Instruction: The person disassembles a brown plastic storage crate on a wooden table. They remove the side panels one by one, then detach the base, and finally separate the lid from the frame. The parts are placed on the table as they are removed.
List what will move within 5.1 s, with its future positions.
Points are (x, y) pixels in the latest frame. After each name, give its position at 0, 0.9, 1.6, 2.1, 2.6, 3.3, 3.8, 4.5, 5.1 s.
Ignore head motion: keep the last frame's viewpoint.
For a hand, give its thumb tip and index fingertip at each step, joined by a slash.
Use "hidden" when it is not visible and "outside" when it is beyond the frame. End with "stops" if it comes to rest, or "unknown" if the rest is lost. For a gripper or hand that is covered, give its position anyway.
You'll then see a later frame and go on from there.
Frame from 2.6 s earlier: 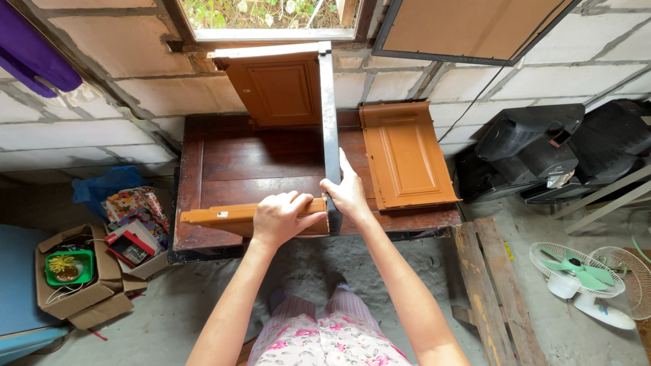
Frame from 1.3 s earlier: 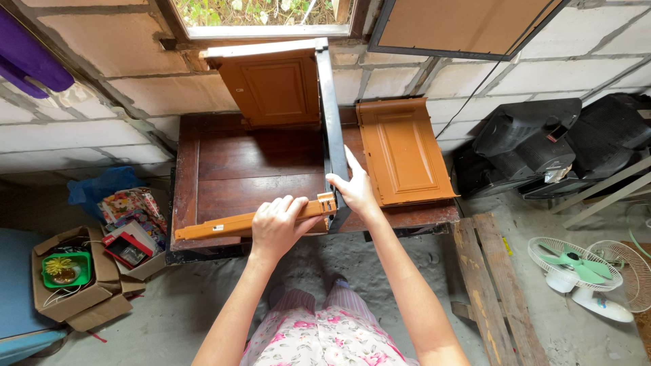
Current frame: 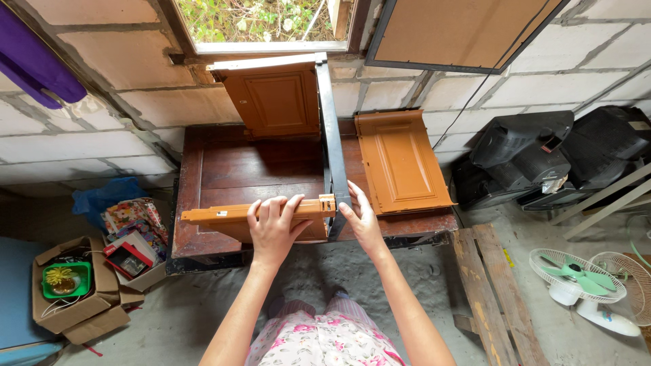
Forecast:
brown plastic crate with dark frame: (303, 148) (289, 158) (275, 164) (275, 160) (271, 159) (268, 147) (274, 149) (275, 143) (273, 136)
left hand: (309, 218)/(298, 195) (304, 205)/(287, 185) (311, 201)/(290, 171) (304, 247)/(309, 220) (297, 239)/(308, 222) (299, 246)/(312, 207) (299, 230)/(311, 188) (300, 209)/(305, 171) (318, 193)/(324, 162)
right hand: (341, 205)/(348, 181) (329, 216)/(348, 188) (334, 202)/(352, 183) (332, 176)/(348, 157) (329, 185)/(344, 168) (339, 185)/(354, 166) (339, 164)/(353, 151) (342, 174)/(359, 151) (349, 163)/(356, 146)

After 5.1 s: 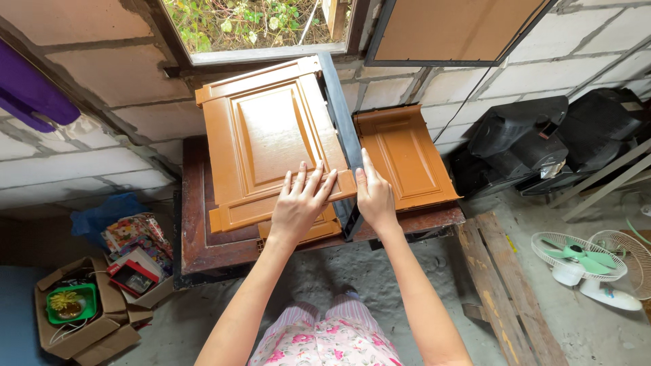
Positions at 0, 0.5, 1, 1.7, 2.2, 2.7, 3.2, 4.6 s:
brown plastic crate with dark frame: (280, 147) (280, 140) (287, 131) (287, 132) (283, 131) (283, 136) stops
left hand: (330, 202)/(335, 170) (331, 191)/(335, 162) (344, 181)/(340, 149) (342, 188)/(342, 154) (341, 188)/(340, 157) (329, 180)/(340, 156) (327, 183)/(340, 159) (319, 187)/(338, 165)
right hand: (360, 169)/(365, 150) (358, 163)/(362, 140) (362, 184)/(363, 123) (363, 186)/(360, 125) (363, 187)/(363, 132) (351, 159)/(362, 131) (355, 157)/(362, 130) (356, 190)/(362, 136)

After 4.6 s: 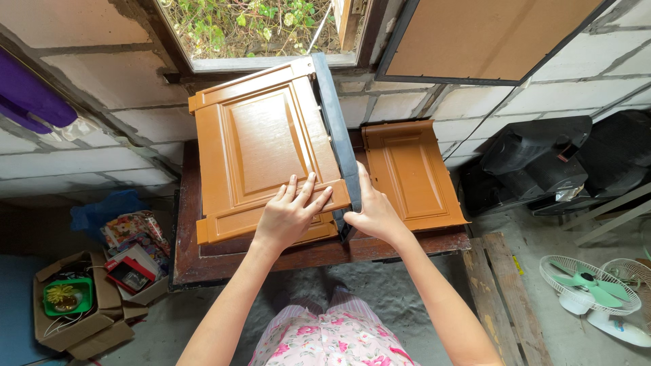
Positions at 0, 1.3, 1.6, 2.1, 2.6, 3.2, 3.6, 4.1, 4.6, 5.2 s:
left hand: (310, 207)/(331, 186) (304, 218)/(310, 168) (294, 196)/(309, 173) (297, 196)/(307, 176) (309, 208)/(308, 177) (326, 214)/(306, 179) (333, 211)/(308, 175) (342, 213)/(315, 178) stops
right hand: (349, 213)/(359, 157) (342, 161)/(352, 150) (344, 163)/(357, 138) (344, 161)/(350, 139) (343, 163)/(350, 139) (353, 184)/(358, 161) (355, 186)/(366, 167) (364, 192)/(375, 179) (368, 189)/(375, 180) (372, 182)/(375, 182)

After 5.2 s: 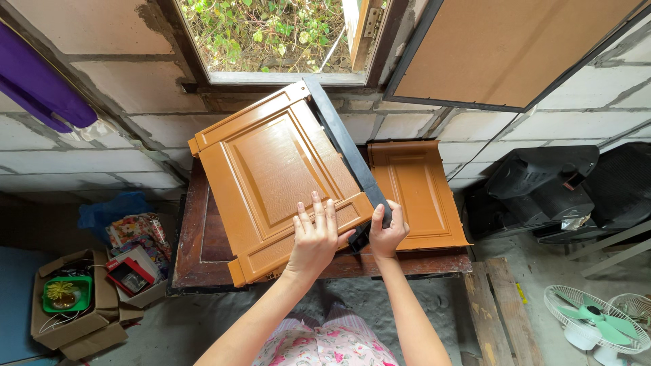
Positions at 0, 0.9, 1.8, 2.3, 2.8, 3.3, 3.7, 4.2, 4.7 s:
brown plastic crate with dark frame: (288, 180) (288, 176) (289, 176) (297, 183) (302, 191) (298, 199) (303, 201) (311, 199) (321, 213)
left hand: (353, 230)/(327, 199) (345, 230)/(324, 198) (312, 233)/(307, 202) (275, 234)/(277, 201) (295, 286)/(296, 232) (309, 285)/(311, 242) (335, 284)/(330, 242) (308, 232)/(306, 210) (259, 166)/(226, 143)
right hand: (381, 203)/(384, 203) (370, 216)/(376, 203) (369, 219)/(376, 207) (389, 215)/(395, 203) (409, 189)/(408, 179) (406, 170)/(406, 156) (364, 206)/(395, 177) (368, 208)/(403, 178) (379, 212)/(405, 176)

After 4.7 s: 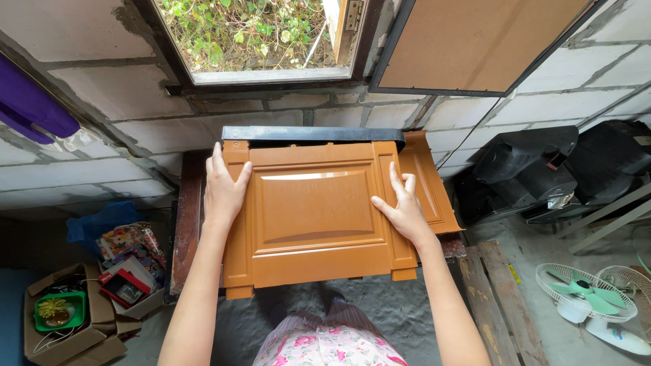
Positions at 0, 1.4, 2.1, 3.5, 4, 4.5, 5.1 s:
brown plastic crate with dark frame: (315, 205) (307, 228) (305, 231) (299, 243) stops
left hand: (250, 164)/(215, 144) (231, 194)/(202, 173) (209, 166)/(212, 185) (208, 173)/(196, 201) (202, 185)/(197, 212) (201, 187)/(197, 215) (193, 193)/(195, 218)
right hand: (372, 200)/(394, 163) (355, 153)/(377, 145) (358, 160)/(383, 152) (352, 167)/(376, 162) (349, 169)/(375, 159) stops

